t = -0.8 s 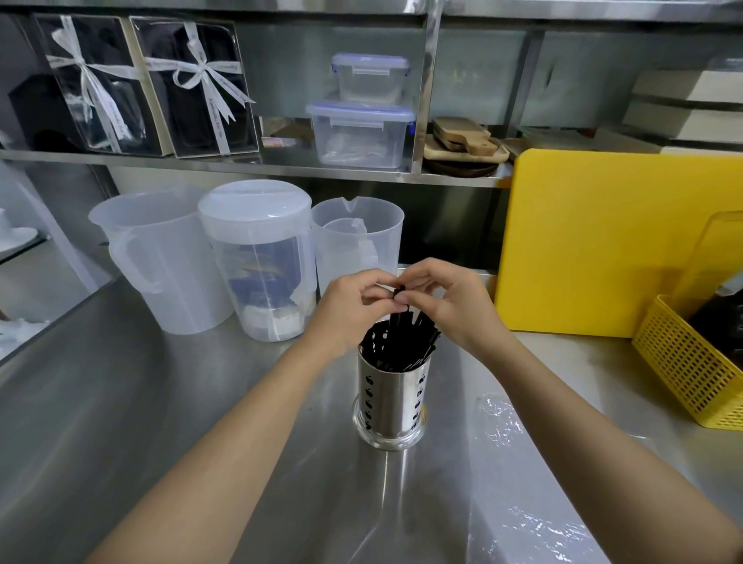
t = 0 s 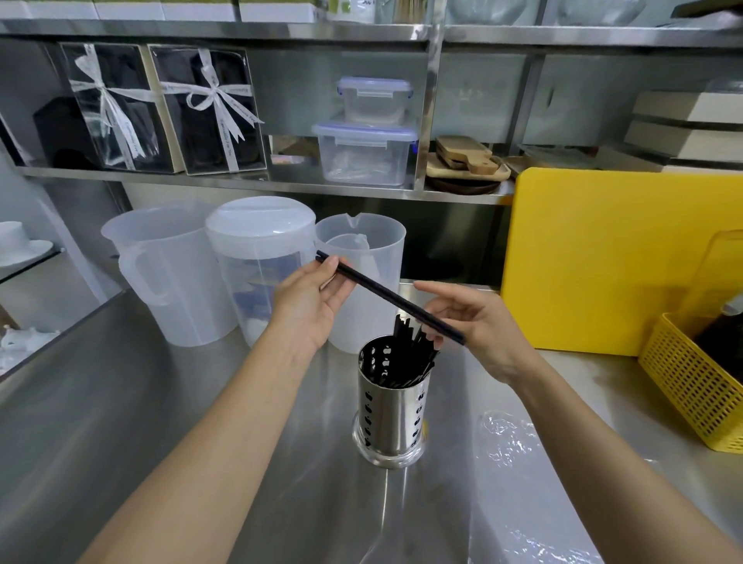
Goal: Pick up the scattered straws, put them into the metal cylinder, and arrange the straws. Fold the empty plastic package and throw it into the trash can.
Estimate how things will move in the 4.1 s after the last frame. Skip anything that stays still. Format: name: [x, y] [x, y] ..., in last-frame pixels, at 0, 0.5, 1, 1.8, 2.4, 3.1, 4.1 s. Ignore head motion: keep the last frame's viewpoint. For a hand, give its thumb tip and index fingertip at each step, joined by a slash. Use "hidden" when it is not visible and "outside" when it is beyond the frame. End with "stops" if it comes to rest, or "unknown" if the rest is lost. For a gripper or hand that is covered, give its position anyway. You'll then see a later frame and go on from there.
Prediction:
pair of black straws: [390, 298] [449, 287] [405, 325] hidden hidden hidden hidden
clear plastic package: [546, 509] [546, 509] [546, 509] [546, 509] outside outside outside
left hand: [340, 261]/[338, 256] [362, 313]/[363, 314] [350, 313]/[353, 313] [574, 502]/[555, 455] [528, 551]/[485, 472] [492, 516]/[496, 518] [524, 519]/[533, 477]
right hand: [424, 327]/[411, 287] [464, 261]/[457, 282] [392, 314]/[408, 316] [587, 472]/[605, 429] outside outside outside/[674, 540]

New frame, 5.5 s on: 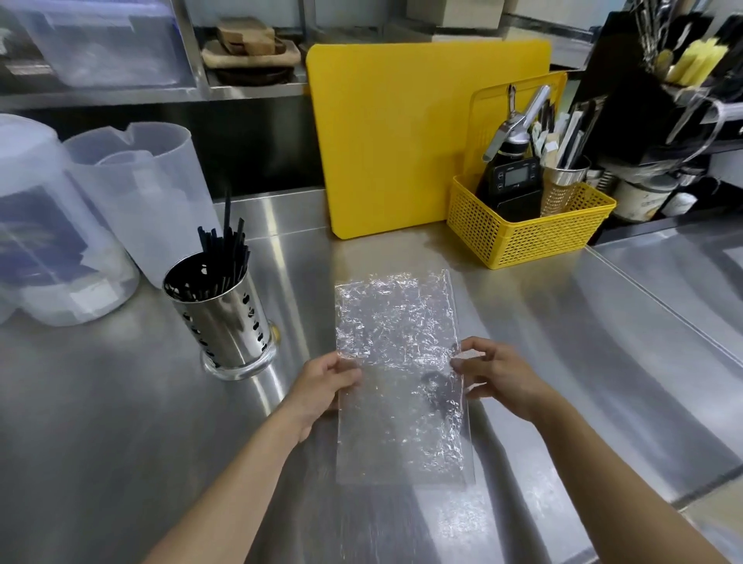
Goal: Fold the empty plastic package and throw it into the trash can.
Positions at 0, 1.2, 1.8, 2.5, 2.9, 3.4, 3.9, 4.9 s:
clear plastic package: [399, 374] [371, 411] [340, 432] [381, 450] [585, 435] outside outside [697, 549]
left hand: [364, 373]/[363, 368] [332, 384]/[332, 388] [296, 419]/[300, 406] [344, 460]/[333, 416] [510, 428]/[512, 426] outside outside [689, 556]/[686, 546]
right hand: [450, 365]/[453, 360] [416, 407]/[404, 389] [406, 431]/[392, 401] [439, 445]/[436, 424] [610, 414]/[617, 414] outside outside [737, 558]/[733, 556]

